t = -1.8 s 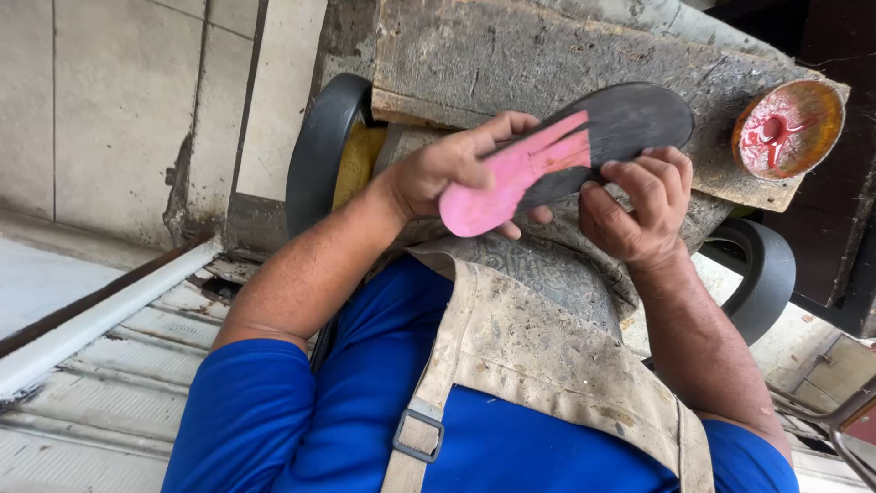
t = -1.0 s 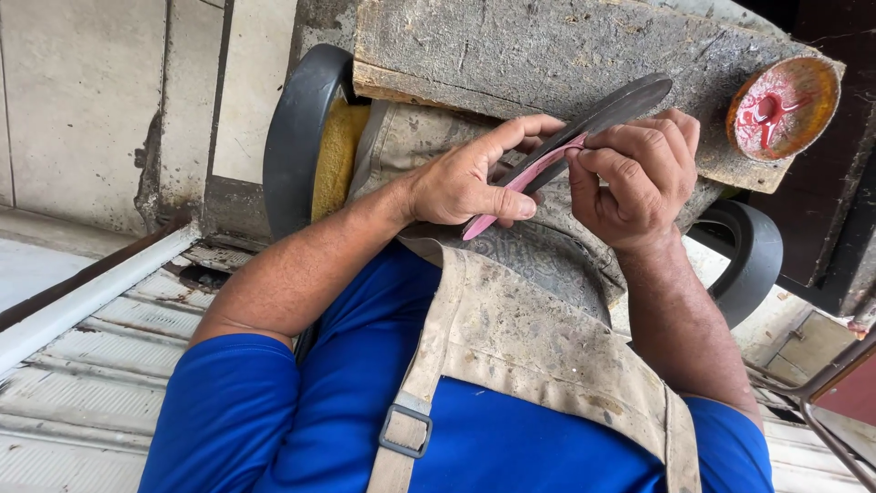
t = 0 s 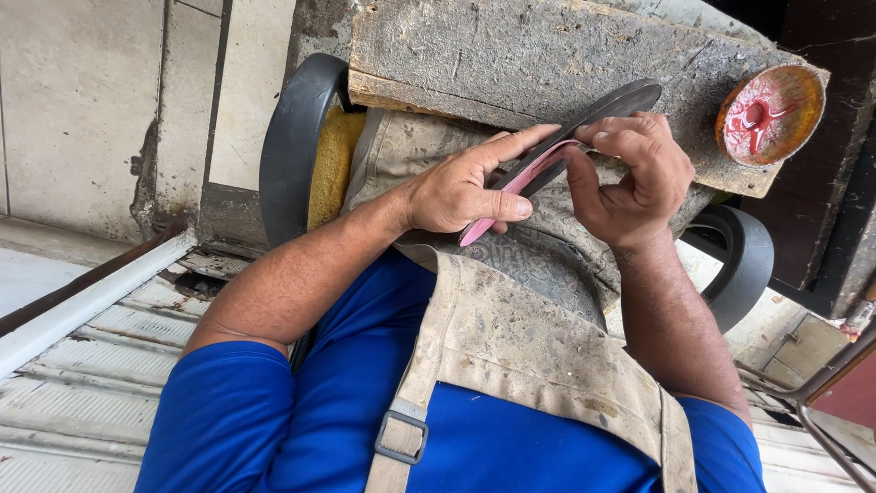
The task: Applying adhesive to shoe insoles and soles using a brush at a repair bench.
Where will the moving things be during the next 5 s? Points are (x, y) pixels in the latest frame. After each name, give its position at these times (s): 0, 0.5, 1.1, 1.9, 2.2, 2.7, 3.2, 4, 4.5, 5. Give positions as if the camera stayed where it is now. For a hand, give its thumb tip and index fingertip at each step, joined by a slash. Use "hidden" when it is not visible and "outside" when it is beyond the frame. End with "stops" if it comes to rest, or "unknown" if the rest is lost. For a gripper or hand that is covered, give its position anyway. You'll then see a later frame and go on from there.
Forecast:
black and pink shoe sole: (564, 148) (565, 148) (561, 155) (543, 180) (573, 166) (576, 144) (588, 101) (618, 73) stops
left hand: (532, 212)/(552, 132) (531, 213)/(553, 132) (525, 212)/(548, 133) (545, 235)/(539, 176) (478, 297)/(543, 150) (575, 214)/(593, 53) (621, 170)/(592, 22) (518, 187)/(510, 63) (670, 177)/(733, 71) (723, 170)/(831, 62)
right hand: (561, 149)/(593, 144) (565, 141)/(597, 145) (578, 136)/(631, 133) (543, 203)/(540, 172) (587, 179)/(587, 146) (609, 205)/(625, 95) (546, 218)/(617, 101) (873, 253)/outside outside (867, 170)/outside

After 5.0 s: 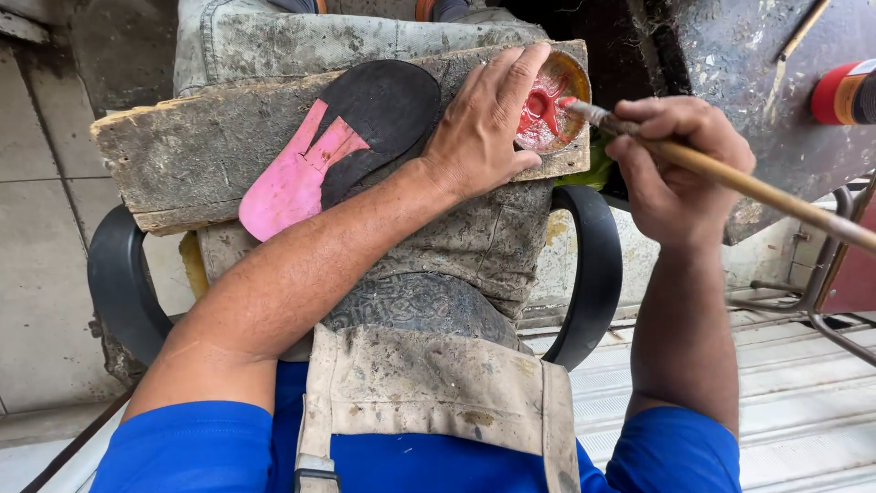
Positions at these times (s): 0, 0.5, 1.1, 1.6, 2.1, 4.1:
black and pink shoe sole: (339, 144) (339, 144) (339, 144) (339, 144) (339, 144) (286, 203)
long wooden glue brush: (732, 178) (691, 194) (708, 125) (698, 128) (713, 109) hidden
left hand: (539, 160)/(544, 47) (544, 165)/(536, 47) (541, 156)/(540, 48) (539, 158)/(539, 50) (531, 183)/(523, 39) (287, 281)/(212, 231)
right hand: (615, 133)/(644, 136) (590, 136)/(604, 147) (637, 108)/(685, 104) (591, 104)/(621, 106) (678, 86)/(654, 103) outside

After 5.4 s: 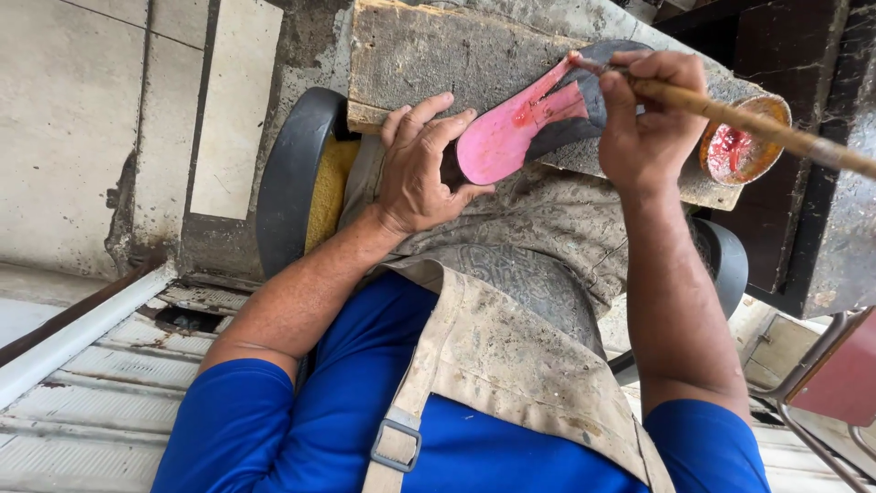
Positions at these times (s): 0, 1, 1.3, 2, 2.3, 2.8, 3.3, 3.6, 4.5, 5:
long wooden glue brush: (725, 114) (688, 80) (727, 89) (745, 150) (734, 153) (727, 220) (727, 196) (729, 156) (733, 118) (741, 118)
right hand: (603, 76)/(627, 80) (568, 120)/(592, 109) (607, 110)/(633, 108) (622, 128)/(653, 131) (617, 129)/(645, 132) (597, 170)/(617, 190) (555, 149)/(588, 150) (588, 103)/(610, 113) (602, 73)/(629, 78) (586, 106)/(616, 105)

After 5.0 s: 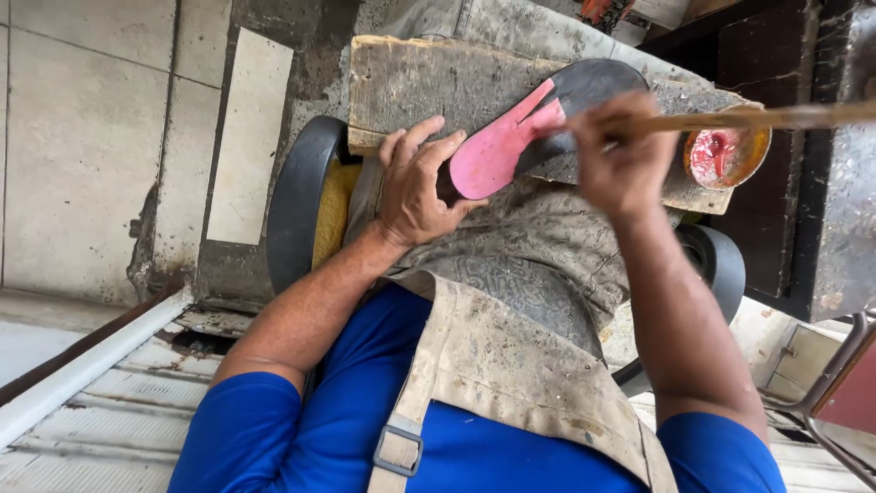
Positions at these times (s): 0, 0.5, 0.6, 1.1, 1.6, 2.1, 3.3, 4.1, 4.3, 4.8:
long wooden glue brush: (712, 122) (732, 130) (724, 151) (699, 228) outside outside hidden (638, 132) (634, 144) (687, 142)
left hand: (492, 205)/(455, 143) (493, 205)/(455, 137) (493, 205)/(454, 138) (494, 201)/(460, 144) (602, 214)/(591, 121) (695, 182)/(765, 105) (658, 191)/(738, 97) (486, 193)/(419, 100) (484, 173)/(417, 92) (501, 172)/(467, 85)
right hand: (567, 118)/(595, 117) (614, 127)/(639, 133) (617, 133)/(640, 139) (517, 209)/(537, 204) (771, 160)/(801, 166) (763, 177)/(785, 182) unknown

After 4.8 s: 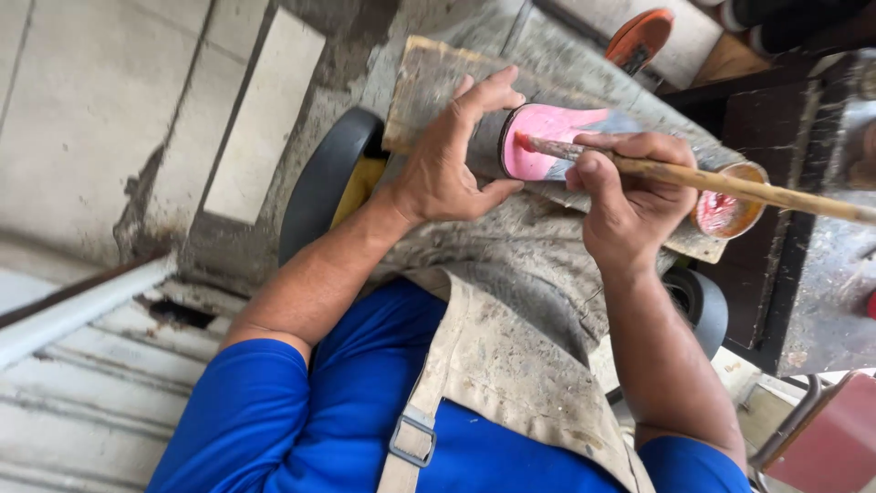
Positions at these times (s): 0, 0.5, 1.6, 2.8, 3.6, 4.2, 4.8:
black and pink shoe sole: (575, 137) (519, 206) (482, 229) stops
long wooden glue brush: (705, 179) (760, 256) (671, 226) (693, 228) (665, 214) (697, 223) (701, 206)
left hand: (526, 182)/(511, 95) (567, 99)/(588, 154) (476, 185)/(514, 244) (482, 176)/(518, 241) (481, 178)/(526, 228) (477, 174)/(518, 237) (475, 182)/(519, 241)
right hand: (588, 151)/(628, 153) (624, 169)/(657, 179) (549, 178)/(573, 182) (573, 194)/(602, 195) (535, 179)/(554, 190) (583, 202)/(604, 215) (594, 178)/(616, 185)

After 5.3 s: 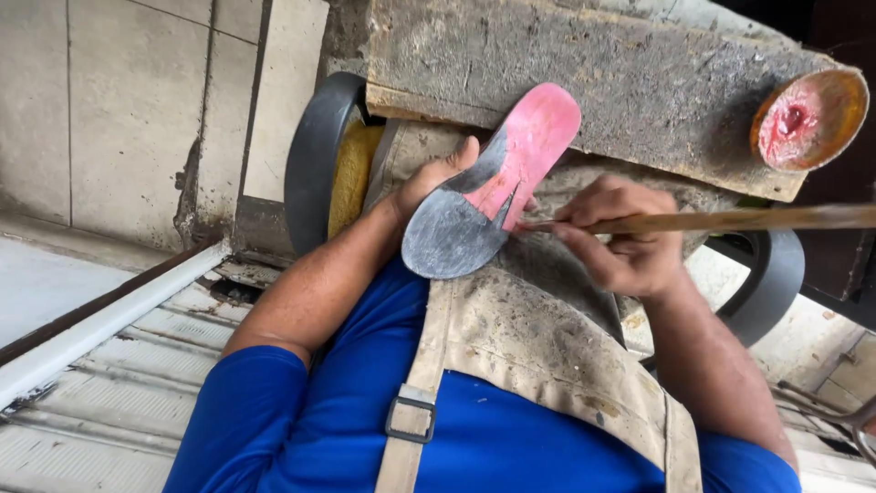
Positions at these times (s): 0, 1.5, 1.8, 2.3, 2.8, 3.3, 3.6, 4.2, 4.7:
black and pink shoe sole: (493, 183) (530, 83) (530, 83) (530, 83) (530, 83) (530, 83) (530, 83) (530, 83) (547, 88)
long wooden glue brush: (705, 220) outside outside outside outside outside stops
left hand: (467, 145)/(525, 191) (745, 160)/(827, 73) (735, 173)/(825, 79) (733, 169)/(823, 82) (738, 169)/(825, 82) (746, 178)/(823, 74) (739, 204)/(817, 65) (644, 193)/(701, 147) (500, 197)/(496, 93)
right hand: (571, 222)/(593, 223) (826, 172)/(825, 182) (865, 161)/outside (871, 161)/outside (874, 146)/outside outside outside outside outside

